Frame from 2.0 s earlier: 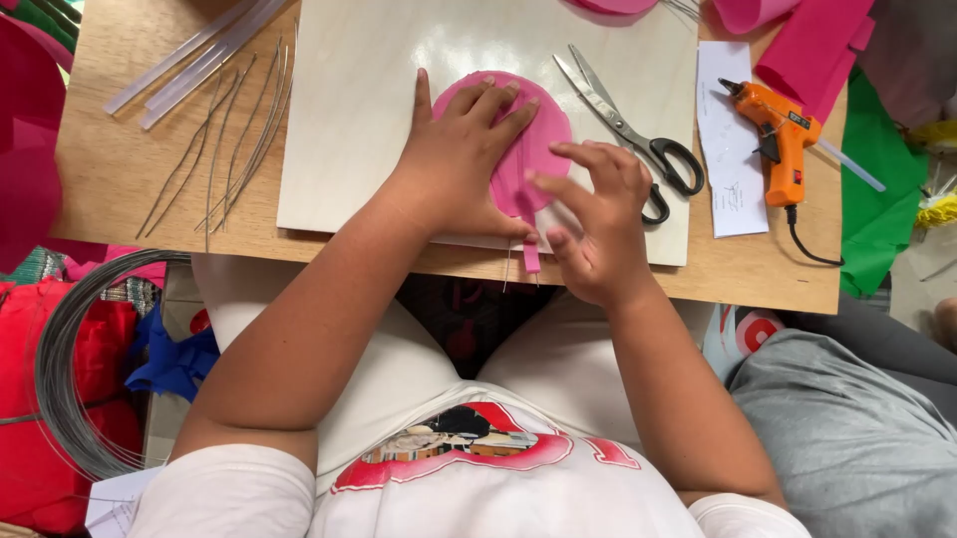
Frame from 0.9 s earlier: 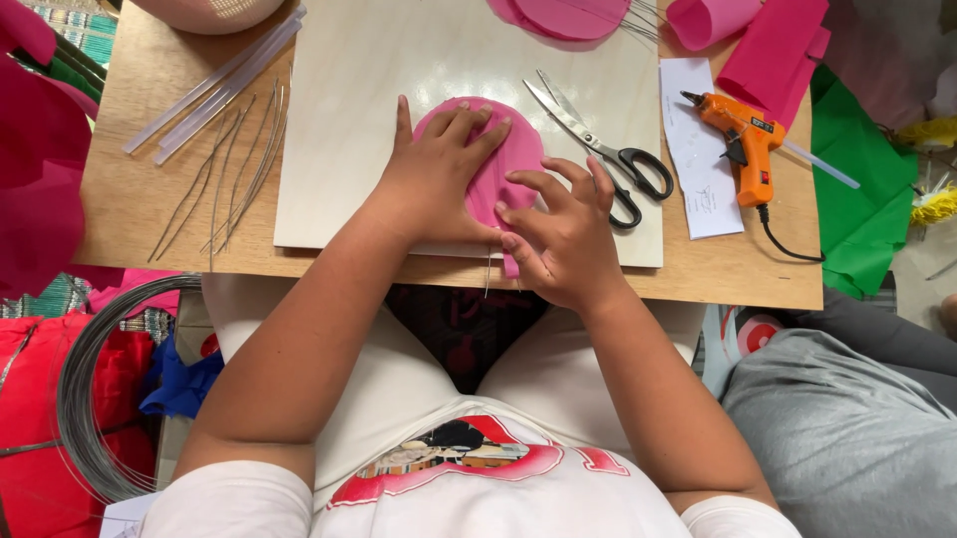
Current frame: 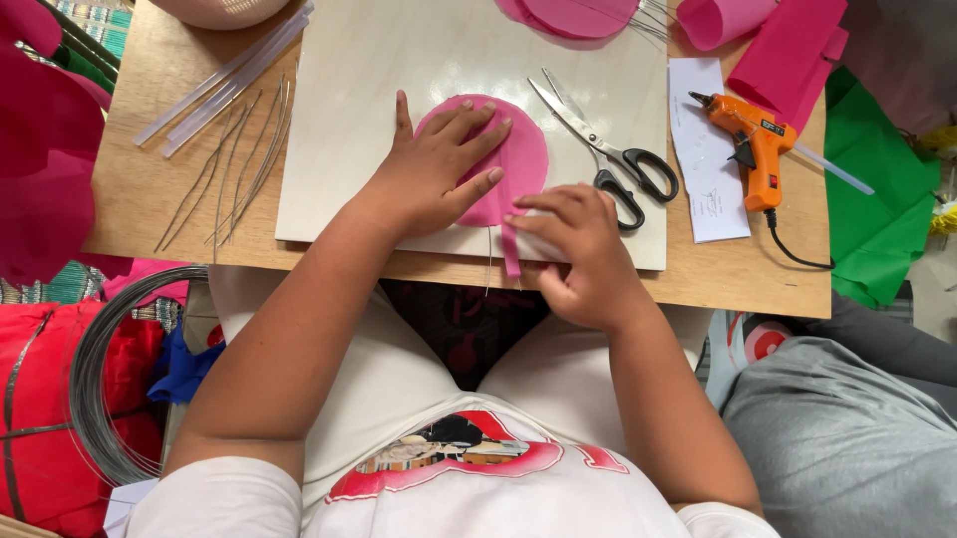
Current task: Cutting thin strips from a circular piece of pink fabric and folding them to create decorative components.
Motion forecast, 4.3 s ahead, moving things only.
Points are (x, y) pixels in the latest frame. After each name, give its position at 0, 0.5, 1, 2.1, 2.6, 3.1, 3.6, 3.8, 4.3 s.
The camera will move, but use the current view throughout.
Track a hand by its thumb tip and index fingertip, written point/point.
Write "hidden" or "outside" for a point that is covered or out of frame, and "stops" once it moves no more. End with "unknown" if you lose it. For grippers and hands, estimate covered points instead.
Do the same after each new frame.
pink fabric circle with wires: (487, 160) (490, 191) (529, 260) (503, 220) (457, 199) (412, 182) (454, 200) (461, 205) (469, 211)
black-handled scissors: (597, 143) (597, 143) (597, 143) (597, 143) (594, 142) (625, 188) (592, 283) stops
left hand: (499, 171)/(508, 120) (495, 235)/(500, 180) (421, 347)/(454, 172) (486, 243)/(477, 241) (453, 229)/(437, 202) (412, 211)/(388, 183) (446, 239)/(419, 210) (450, 246)/(425, 217) (456, 252)/(431, 226)
right hand: (552, 266)/(507, 223) (523, 290)/(511, 290) (706, 254)/(716, 224) (625, 271)/(616, 247) (622, 208)/(646, 178) (647, 237)/(645, 217) (679, 404)/(542, 359) (665, 393)/(541, 387) (627, 355)/(537, 378)

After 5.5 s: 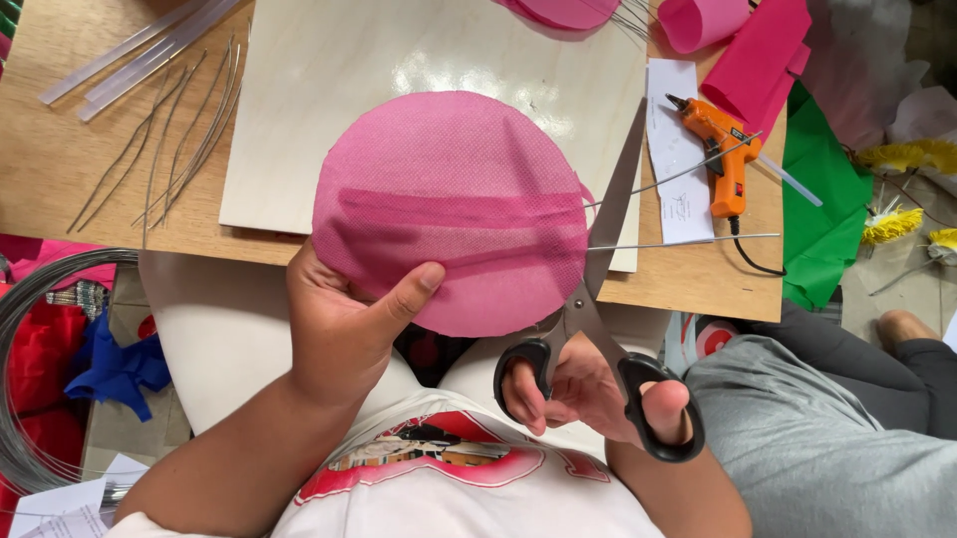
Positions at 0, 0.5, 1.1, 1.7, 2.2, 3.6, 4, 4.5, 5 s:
pink fabric circle with wires: (450, 212) (449, 215) (446, 214) (444, 213) (434, 217) (448, 238) stops
black-handled scissors: (579, 305) (580, 311) (583, 316) (581, 320) (579, 321) stops
left hand: (437, 269)/(412, 261) (435, 272)/(411, 248) (433, 274)/(404, 245) (430, 275)/(401, 245) (426, 284)/(399, 267) (429, 295)/(402, 250) stops
right hand: (677, 392)/(543, 418) (678, 402)/(552, 425) (673, 416)/(553, 431) (667, 420)/(556, 434) (653, 429)/(556, 433) (665, 443)/(529, 439) (666, 437)/(530, 436) (663, 436)/(533, 430) (657, 435)/(539, 430)

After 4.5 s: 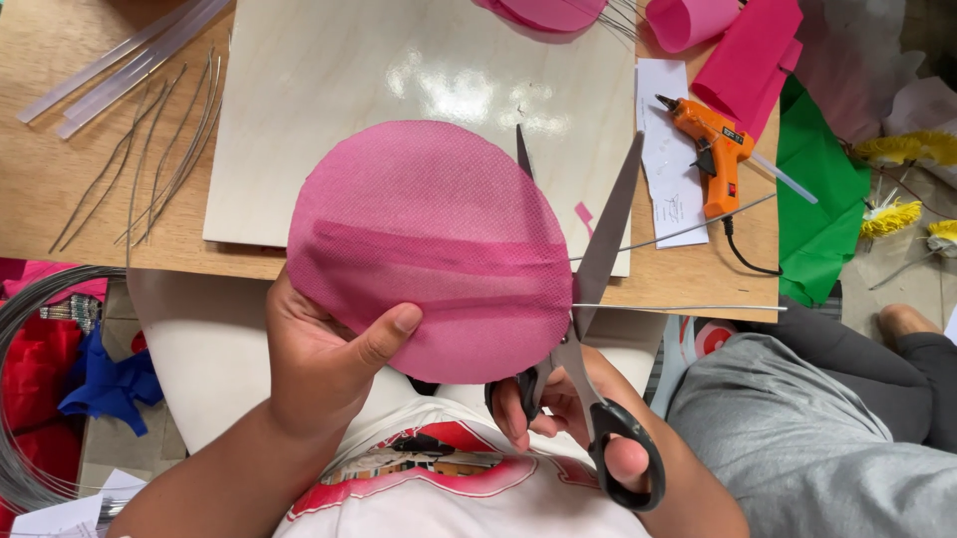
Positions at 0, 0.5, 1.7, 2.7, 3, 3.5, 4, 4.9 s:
pink fabric circle with wires: (429, 251) (427, 249) (360, 205) (313, 267) (350, 309) (404, 307) (490, 34) outside
black-handled scissors: (565, 339) (566, 340) (549, 293) (566, 172) (554, 174) stops
short pink fabric offcut: hidden hidden hidden (419, 252) (419, 252) (419, 252) (419, 252) (399, 277)
left hand: (413, 306)/(384, 258) (412, 308)/(380, 260) (361, 269)/(304, 211) (249, 272)/(254, 267) (232, 314)/(302, 303) (376, 305)/(370, 334) (412, 244)/(362, 170) (445, 320)/(457, 312)
right hand: (644, 458)/(520, 445) (638, 456)/(526, 444) (580, 391)/(480, 348) (585, 220)/(612, 199) (589, 225)/(602, 198) (528, 247)/(511, 240) (610, 65)/(598, 76) (624, 128)/(653, 77)

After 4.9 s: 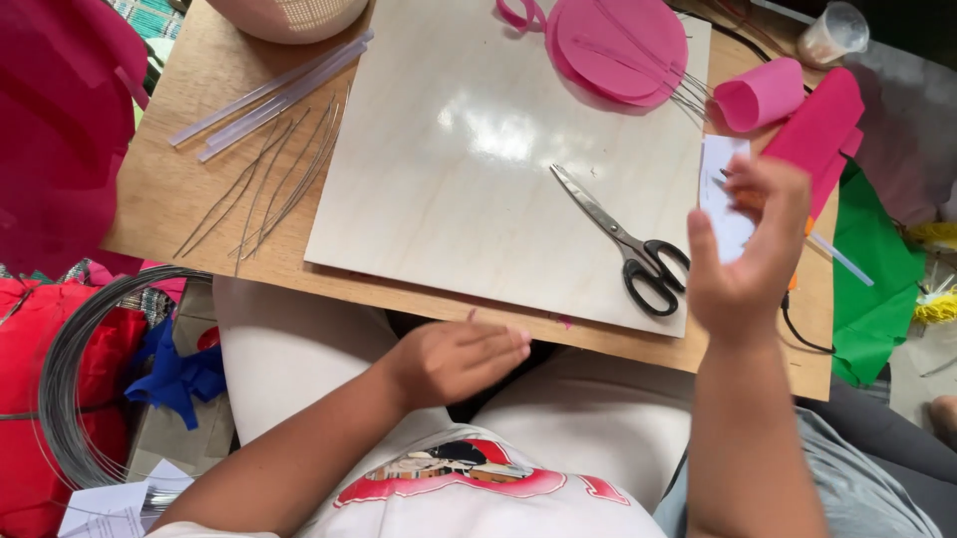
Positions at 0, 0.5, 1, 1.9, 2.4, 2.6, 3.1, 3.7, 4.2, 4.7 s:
orange glue gun: (800, 247) (800, 247) (800, 247) (800, 247) (800, 247) (800, 247) (790, 226) stops
white plastic basket: (287, 15) (287, 15) outside (431, 35) (382, 4) outside outside outside stops
left hand: (511, 361)/(522, 354) (467, 355)/(466, 346) (292, 7)/(230, 26) (368, 88)/(377, 87) unknown
right hand: (702, 207)/(733, 166) (577, 381)/(583, 381) (555, 367)/(554, 355) (540, 381)/(533, 370) (537, 379)/(535, 369) (578, 385)/(575, 379) (760, 288)/(788, 270) (754, 283)/(777, 289) (759, 266)/(809, 256) (765, 259)/(786, 256)

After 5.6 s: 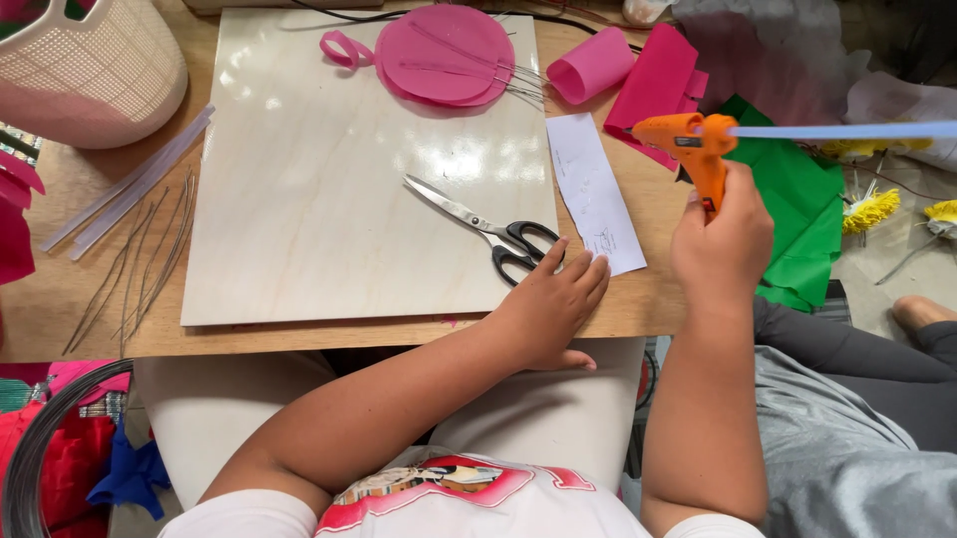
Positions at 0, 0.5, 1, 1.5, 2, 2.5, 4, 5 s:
orange glue gun: (692, 146) (656, 185) (631, 197) stops
light pink rectangular fabric sheet: (589, 66) (589, 66) (589, 66) (590, 57) (502, 242) (391, 359) (385, 300) (410, 291)
left hand: (594, 371)/(601, 278) (597, 364)/(602, 277) (597, 376)/(610, 288) (439, 399)/(435, 348) (381, 355)/(369, 304) (372, 377)/(333, 275) (298, 329)/(291, 311) (315, 64)/(314, 54)
right hand: (698, 199)/(710, 170) (657, 226)/(679, 222) (660, 212)/(700, 196) (600, 77)/(608, 65) (537, 222)/(548, 159) (431, 352)/(438, 251) (489, 293)/(484, 282) (480, 280)/(477, 256)

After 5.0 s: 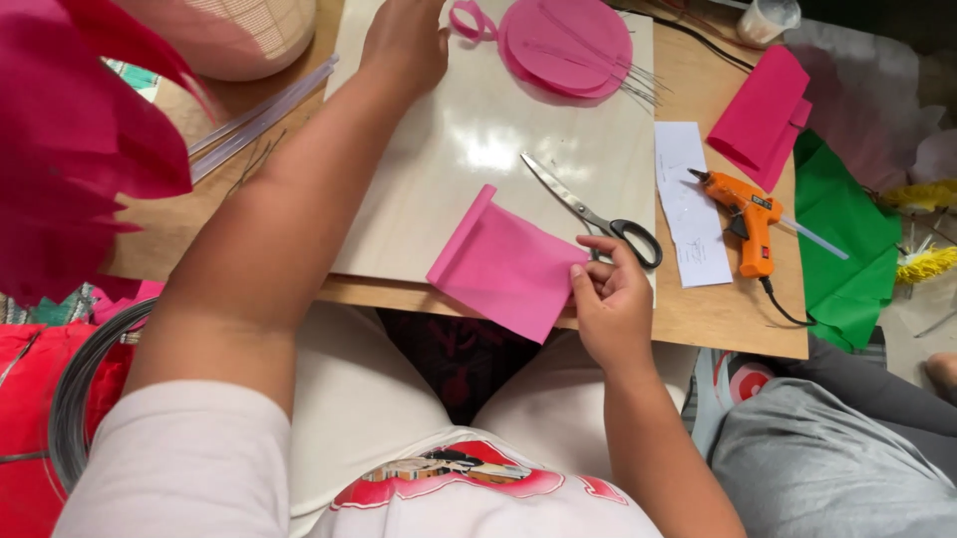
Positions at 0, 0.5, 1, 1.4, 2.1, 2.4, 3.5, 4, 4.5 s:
long curled pink fabric strip: (471, 21) (442, 31) (468, 261) (430, 257) (441, 209) (441, 213) (524, 236) (453, 102) hidden
left hand: (439, 29)/(440, 19) (488, 33)/(498, 26) (465, 247)/(486, 228) (424, 234)/(448, 205) (424, 271)/(470, 188) (419, 287)/(474, 186) (509, 230)/(525, 242) (449, 97)/(497, 70) unknown

